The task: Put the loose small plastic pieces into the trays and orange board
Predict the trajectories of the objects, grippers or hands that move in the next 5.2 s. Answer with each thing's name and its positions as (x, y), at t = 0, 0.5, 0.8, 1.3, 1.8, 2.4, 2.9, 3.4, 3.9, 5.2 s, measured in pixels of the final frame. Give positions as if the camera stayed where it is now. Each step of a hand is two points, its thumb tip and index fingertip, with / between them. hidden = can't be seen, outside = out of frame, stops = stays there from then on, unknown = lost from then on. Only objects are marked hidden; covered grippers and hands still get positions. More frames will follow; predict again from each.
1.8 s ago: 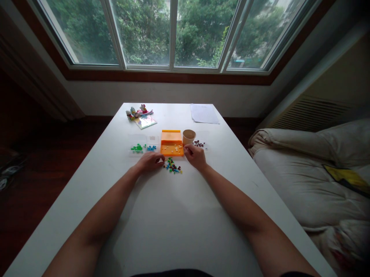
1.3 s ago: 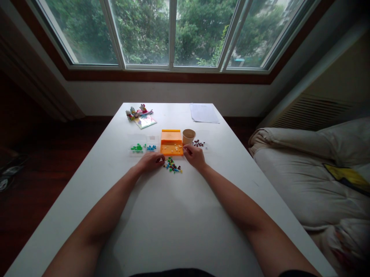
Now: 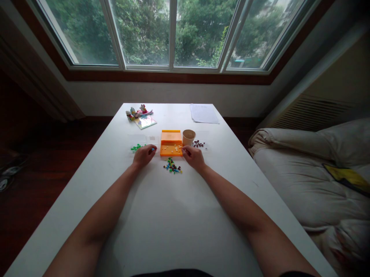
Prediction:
left hand: (154, 151)/(156, 150) (165, 162)/(169, 161) (165, 161)/(168, 160) (165, 161)/(168, 161) (147, 145)/(148, 142) (148, 145)/(149, 143) (167, 159)/(171, 157) (168, 160)/(170, 160) (164, 160)/(168, 159) (161, 153)/(163, 152)

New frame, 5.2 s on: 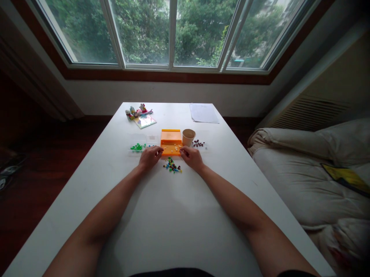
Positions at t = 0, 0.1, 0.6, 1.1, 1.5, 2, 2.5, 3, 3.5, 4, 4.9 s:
left hand: (161, 153)/(164, 152) (163, 155)/(165, 155) (165, 160)/(166, 161) (166, 160)/(166, 161) (166, 159)/(167, 160) (161, 149)/(163, 148) (165, 162)/(166, 163) (166, 165)/(167, 166) (168, 166)/(169, 167) (168, 162)/(170, 163) (159, 147)/(161, 147)
right hand: (181, 152)/(181, 153) (181, 152)/(181, 153) (182, 151)/(181, 153) (181, 151)/(181, 153) (182, 151)/(181, 153) (181, 152)/(181, 153) (181, 152)/(181, 153) (181, 152)/(181, 152) (182, 152)/(181, 153) (181, 152)/(181, 153) (173, 160)/(172, 160)

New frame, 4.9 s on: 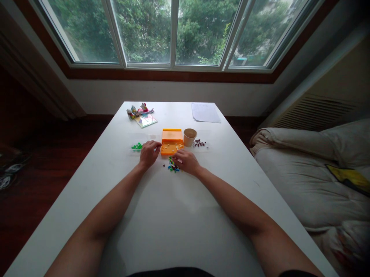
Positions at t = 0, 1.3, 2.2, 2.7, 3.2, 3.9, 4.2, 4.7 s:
left hand: (159, 147)/(162, 147) (159, 148)/(162, 147) (162, 154)/(165, 153) (165, 155)/(166, 156) (167, 159)/(172, 157) stops
right hand: (174, 160)/(173, 160) (166, 169)/(166, 168) (199, 142)/(199, 143) (203, 141)/(201, 142) (199, 143)/(199, 145) (180, 152)/(179, 152) (179, 153)/(178, 155) (177, 157)/(175, 156)

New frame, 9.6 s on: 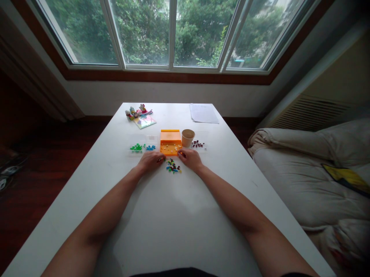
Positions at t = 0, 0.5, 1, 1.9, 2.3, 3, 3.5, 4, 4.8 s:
left hand: (163, 159)/(165, 159) (163, 159)/(164, 160) (161, 154)/(162, 154) (140, 143)/(140, 142) (159, 153)/(161, 153) (164, 160)/(165, 160) (167, 163)/(167, 163) stops
right hand: (179, 154)/(178, 154) (179, 154)/(178, 154) (179, 154)/(178, 154) (180, 153)/(179, 154) (177, 157)/(175, 156) (175, 160)/(174, 159) (174, 162)/(174, 161) (174, 161)/(170, 159) (175, 159)/(174, 159)

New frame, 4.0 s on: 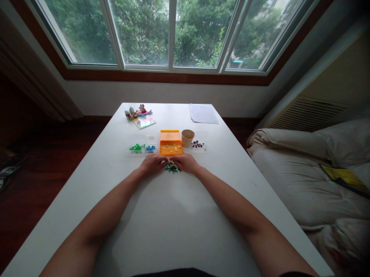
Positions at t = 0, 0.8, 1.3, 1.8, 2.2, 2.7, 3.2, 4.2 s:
left hand: (167, 163)/(167, 163) (165, 162)/(167, 163) (166, 162)/(167, 163) (165, 162)/(167, 163) (163, 158)/(164, 158) (151, 147)/(151, 147) (160, 154)/(161, 154) (173, 172)/(171, 162)
right hand: (174, 161)/(170, 160) (175, 160)/(174, 159) (175, 158)/(175, 158) (183, 149)/(182, 148) (183, 150)/(181, 149) (180, 152)/(179, 152) (174, 162)/(176, 162) (176, 168)/(178, 164)

